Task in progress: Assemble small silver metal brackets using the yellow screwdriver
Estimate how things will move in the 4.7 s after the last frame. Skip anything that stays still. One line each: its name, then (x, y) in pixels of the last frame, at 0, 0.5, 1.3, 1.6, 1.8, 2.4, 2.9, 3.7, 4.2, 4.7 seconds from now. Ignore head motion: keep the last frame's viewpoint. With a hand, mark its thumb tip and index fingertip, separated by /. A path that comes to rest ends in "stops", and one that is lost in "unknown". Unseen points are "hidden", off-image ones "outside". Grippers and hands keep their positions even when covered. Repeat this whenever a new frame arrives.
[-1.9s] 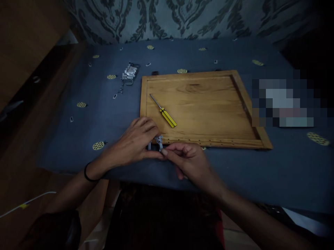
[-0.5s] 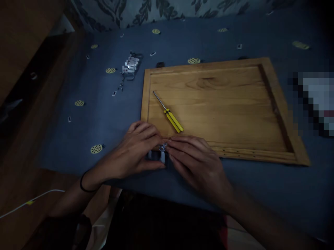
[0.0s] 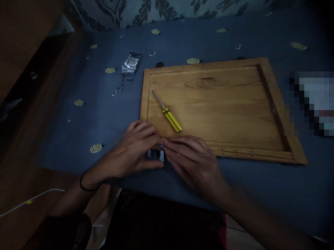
left hand: (167, 164)/(166, 147) (167, 163)/(166, 146) (152, 146)/(154, 137) (148, 135)/(151, 137) (149, 136)/(152, 138) (154, 140)/(153, 137) (168, 167)/(161, 143) (170, 163)/(160, 143) (145, 123)/(148, 124) (114, 96)/(119, 93)
right hand: (167, 155)/(155, 150) (167, 154)/(161, 153) stops

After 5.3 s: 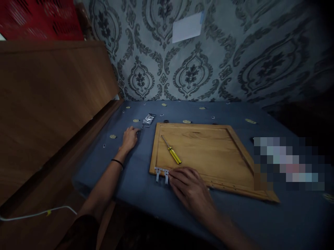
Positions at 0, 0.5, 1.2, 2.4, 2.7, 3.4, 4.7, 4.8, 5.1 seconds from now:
small screw: hidden hidden hidden hidden hidden (167, 161) (167, 171) stops
left hand: (141, 134)/(139, 130) (141, 134)/(139, 129) (141, 131)/(140, 127) (142, 128)/(140, 125) (141, 126)/(140, 122) (170, 165)/(167, 164) (165, 170)/(164, 172) stops

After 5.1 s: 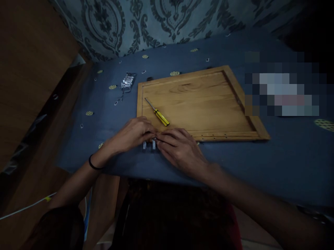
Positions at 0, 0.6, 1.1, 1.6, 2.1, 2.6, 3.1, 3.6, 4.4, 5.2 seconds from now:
left hand: (155, 135)/(154, 139) (153, 135)/(154, 137) (156, 133)/(154, 137) (146, 128)/(147, 130) (155, 135)/(154, 137) (149, 133)/(152, 132) (116, 102)/(118, 100) (121, 97)/(118, 93) (123, 95)/(122, 95) (147, 120)/(142, 118)

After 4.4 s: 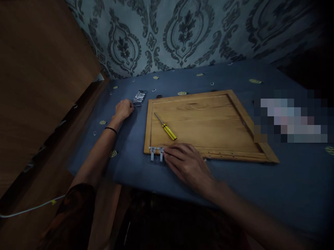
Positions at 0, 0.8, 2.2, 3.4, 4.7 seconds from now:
small screw: hidden (153, 132) (162, 150) stops
left hand: (134, 108)/(133, 108) (157, 134)/(151, 131) (161, 151)/(162, 152) (159, 151)/(161, 155) (161, 150)/(157, 152)

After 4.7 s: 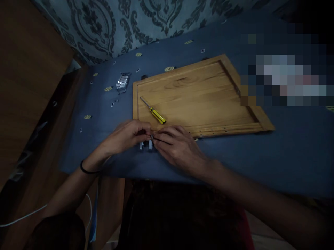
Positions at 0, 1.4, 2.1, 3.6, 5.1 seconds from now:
yellow screwdriver: (154, 112) (154, 112) (157, 110) (155, 114) (152, 123)
left hand: (149, 137)/(145, 140) (158, 152)/(150, 137) stops
right hand: (155, 143)/(150, 143) (155, 145)/(151, 144) (164, 114)/(157, 109) (161, 103)/(166, 103) (151, 121)/(152, 110)

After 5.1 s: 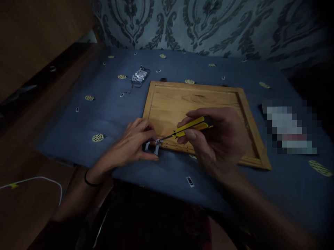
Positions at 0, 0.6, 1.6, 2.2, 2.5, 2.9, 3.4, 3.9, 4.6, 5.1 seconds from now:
yellow screwdriver: (185, 131) (176, 121) (179, 125) (184, 126) (181, 126) (181, 128) (180, 127) (179, 128) (190, 124) (184, 126)
right hand: (181, 127)/(183, 116) (158, 126)/(179, 122) (165, 130)/(170, 129) (166, 131)/(178, 132) (164, 131)/(175, 132) (163, 134)/(171, 132) (164, 135)/(172, 131) (167, 136)/(170, 136) (171, 126)/(183, 127) (163, 131)/(179, 130)

